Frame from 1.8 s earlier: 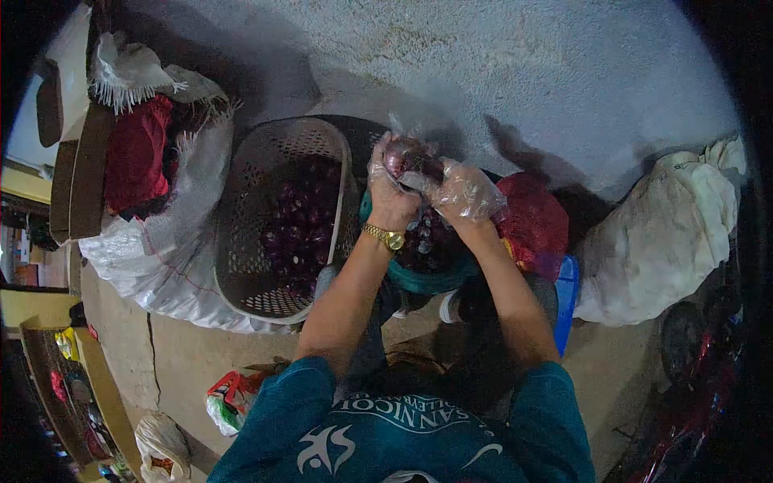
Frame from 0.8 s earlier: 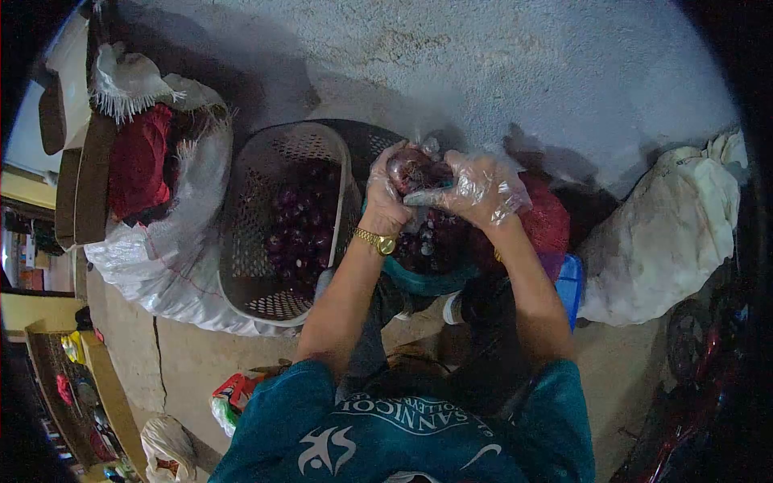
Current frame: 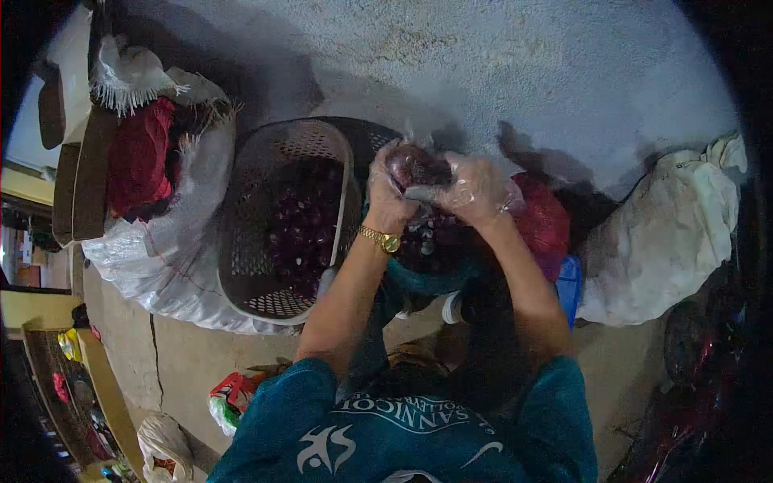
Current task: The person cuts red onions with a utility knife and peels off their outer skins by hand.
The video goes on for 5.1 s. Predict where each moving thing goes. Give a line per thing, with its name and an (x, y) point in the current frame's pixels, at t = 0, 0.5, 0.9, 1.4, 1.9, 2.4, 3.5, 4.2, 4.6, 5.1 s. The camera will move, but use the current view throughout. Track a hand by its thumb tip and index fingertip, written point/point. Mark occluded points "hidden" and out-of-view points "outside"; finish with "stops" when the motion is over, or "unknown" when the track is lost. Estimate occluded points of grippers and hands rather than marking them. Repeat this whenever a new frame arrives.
large red onion: (408, 165) (401, 156) (417, 162) (416, 157) (420, 156) (420, 153) (409, 164) (419, 163) (405, 153) (411, 159)
left hand: (390, 142)/(406, 143) (380, 135)/(399, 136) (400, 128)/(423, 133) (392, 125)/(417, 136) (395, 131)/(421, 133) (400, 125)/(422, 124) (385, 144)/(410, 144) (401, 139)/(424, 140) (385, 135)/(402, 136) (389, 130)/(411, 130)
right hand: (414, 190)/(441, 167) (410, 174)/(430, 179) (419, 168)/(431, 173) (426, 164)/(438, 165) (424, 174)/(445, 161) (429, 153)/(433, 156) (415, 184)/(439, 177) (415, 175)/(437, 162) (409, 165)/(423, 172) (427, 163)/(432, 177)

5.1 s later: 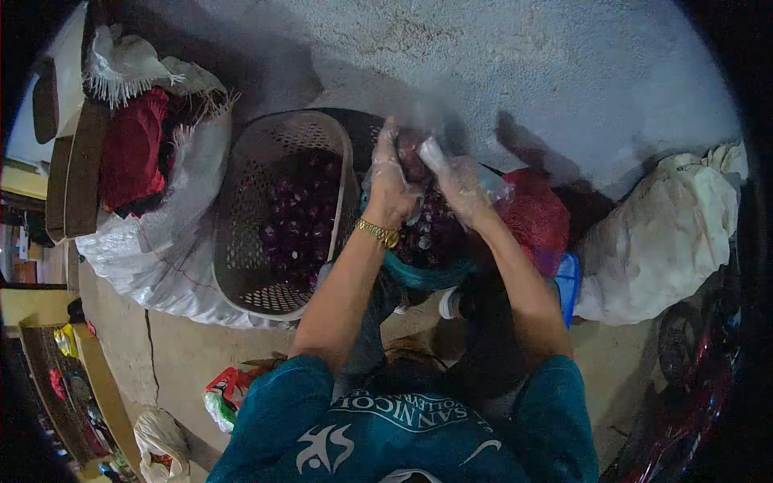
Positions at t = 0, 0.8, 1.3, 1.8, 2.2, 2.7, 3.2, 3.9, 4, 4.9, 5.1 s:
large red onion: (413, 153) (418, 158) (415, 149) (409, 142) (417, 156) (417, 150) (415, 148) (419, 154) (418, 154) (372, 137) (373, 139)
left hand: (392, 123)/(414, 123) (400, 126)/(426, 132) (395, 124)/(412, 129) (425, 123)/(415, 115) (398, 126)/(419, 125) (392, 130)/(409, 127) (389, 126)/(408, 126) (404, 129)/(420, 130) (403, 132)/(420, 132) (353, 118)/(369, 113) (347, 119)/(367, 114)
right hand: (429, 158)/(434, 172) (427, 160)/(446, 159) (431, 164)/(447, 164) (449, 133)/(418, 151) (423, 158)/(451, 161) (410, 171)/(437, 157) (429, 149)/(433, 171) (413, 173)/(442, 151) (415, 172)/(441, 154) (446, 157)/(453, 162) (450, 153)/(468, 179)

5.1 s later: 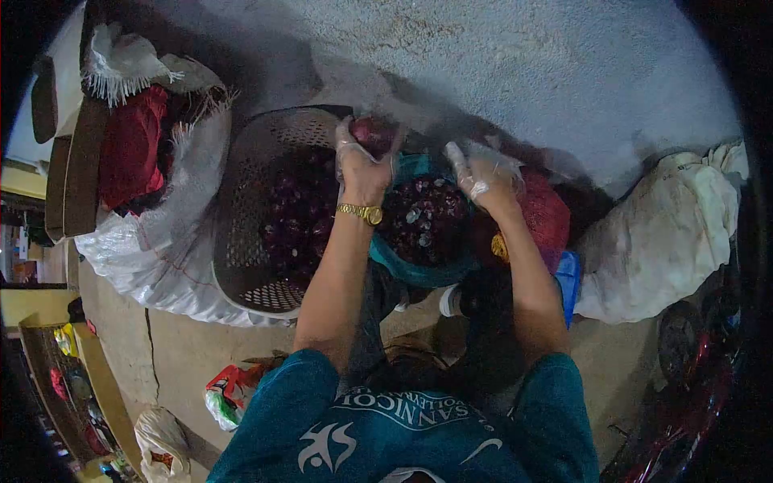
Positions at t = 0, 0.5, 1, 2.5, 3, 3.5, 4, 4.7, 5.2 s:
large red onion: (373, 135) (383, 136) (390, 135) (422, 151) (420, 148) (419, 146) (418, 152) (414, 149) (420, 145)
left hand: (347, 116)/(367, 110) (358, 116)/(382, 112) (363, 114)/(391, 112) (406, 115)/(433, 126) (404, 121)/(422, 123) (405, 119)/(422, 120) (411, 120)/(423, 123) (399, 121)/(416, 121) (412, 123)/(425, 124)
right hand: (451, 149)/(468, 176) (440, 173)/(471, 166) (461, 146)/(468, 139) (448, 178)/(461, 149) (430, 172)/(462, 154) (432, 170)/(461, 153) (433, 178)/(462, 156) (421, 176)/(454, 155) (428, 171)/(463, 159)

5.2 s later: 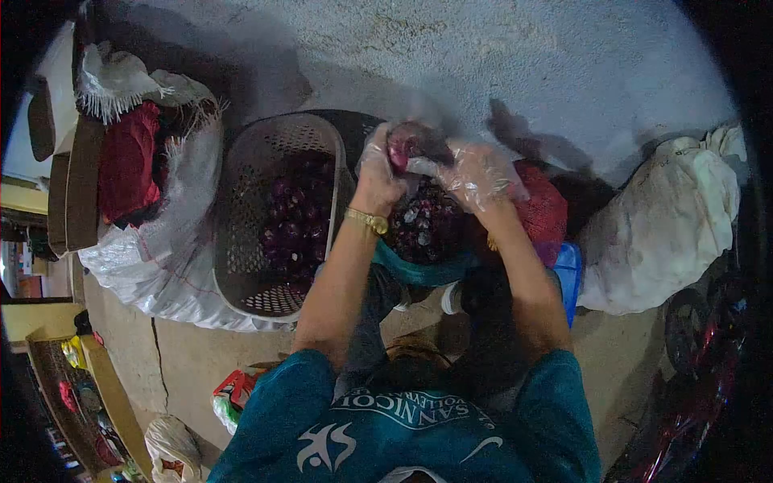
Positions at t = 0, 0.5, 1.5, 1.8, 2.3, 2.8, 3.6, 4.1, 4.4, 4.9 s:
left hand: (397, 123)/(411, 124) (382, 121)/(399, 122) (378, 128)/(398, 127) (371, 128)/(392, 125) (387, 125)/(408, 127) (366, 128)/(387, 126) (388, 129)/(402, 129) (378, 129)/(400, 129) (398, 127)/(417, 130) (392, 127)/(410, 128)
right hand: (416, 170)/(453, 156) (410, 169)/(445, 157) (407, 176)/(445, 160) (400, 171)/(442, 164) (412, 182)/(443, 156) (401, 174)/(442, 168) (412, 178)/(437, 154) (414, 173)/(445, 162) (417, 182)/(453, 155) (414, 180)/(454, 156)

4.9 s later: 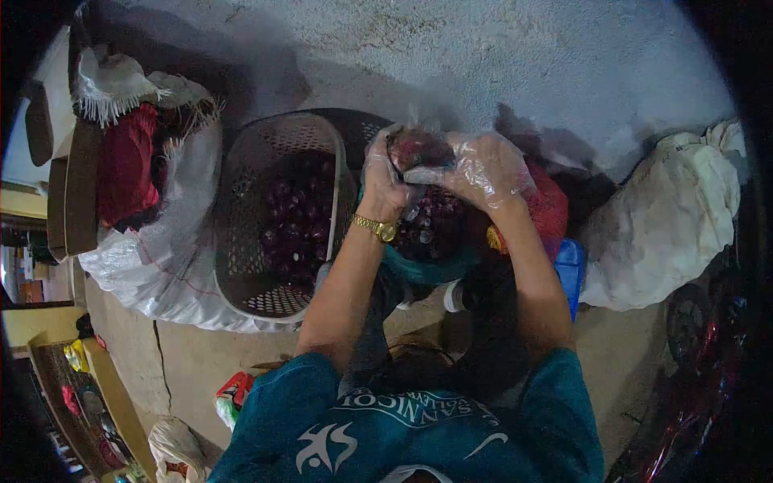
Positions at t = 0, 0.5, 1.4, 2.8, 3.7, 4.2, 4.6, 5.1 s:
large red onion: (409, 152) (411, 153) (398, 150) (412, 152) (413, 149) (393, 147) (403, 153) (391, 148)
left hand: (392, 125)/(410, 126) (396, 125)/(414, 125) (375, 127)/(393, 125) (387, 125)/(407, 126) (395, 126)/(420, 127) (372, 129)/(390, 124) (387, 129)/(406, 130) (371, 129)/(389, 127)
right hand: (416, 179)/(455, 154) (415, 177)/(450, 152) (400, 177)/(438, 153) (426, 172)/(453, 153) (417, 171)/(449, 158) (400, 175)/(439, 167) (411, 173)/(453, 163) (398, 178)/(442, 166)

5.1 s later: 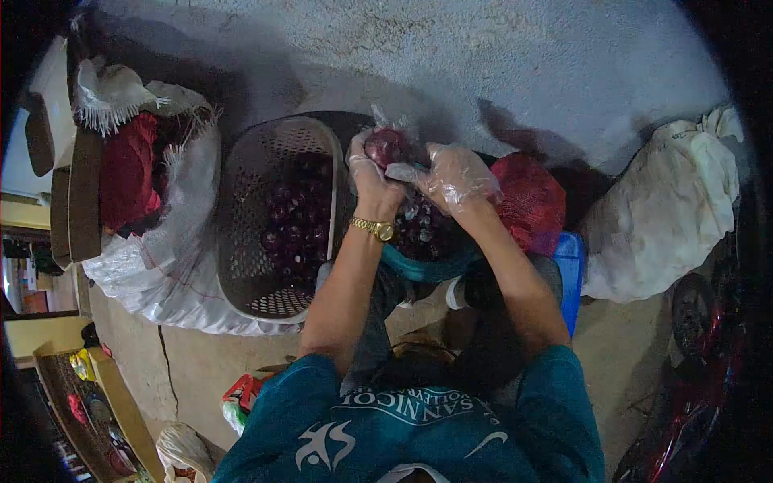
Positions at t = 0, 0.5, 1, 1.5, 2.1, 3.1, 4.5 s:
large red onion: (385, 147) (387, 145) (394, 136) (392, 142) (381, 141) (404, 132) (401, 135)
red-handled utility knife: (418, 159) hidden hidden hidden hidden (437, 140) (427, 142)
left hand: (365, 129)/(383, 127) (362, 127)/(379, 126) (365, 120)/(389, 113) (373, 121)/(388, 120) (359, 122)/(382, 116) (384, 109)/(402, 108) (383, 116)/(396, 112)
right hand: (392, 177)/(436, 163) (395, 168)/(430, 165) (411, 151)/(412, 179) (399, 161)/(422, 173) (435, 142)/(463, 154) (409, 153)/(450, 131) (407, 156)/(448, 146)

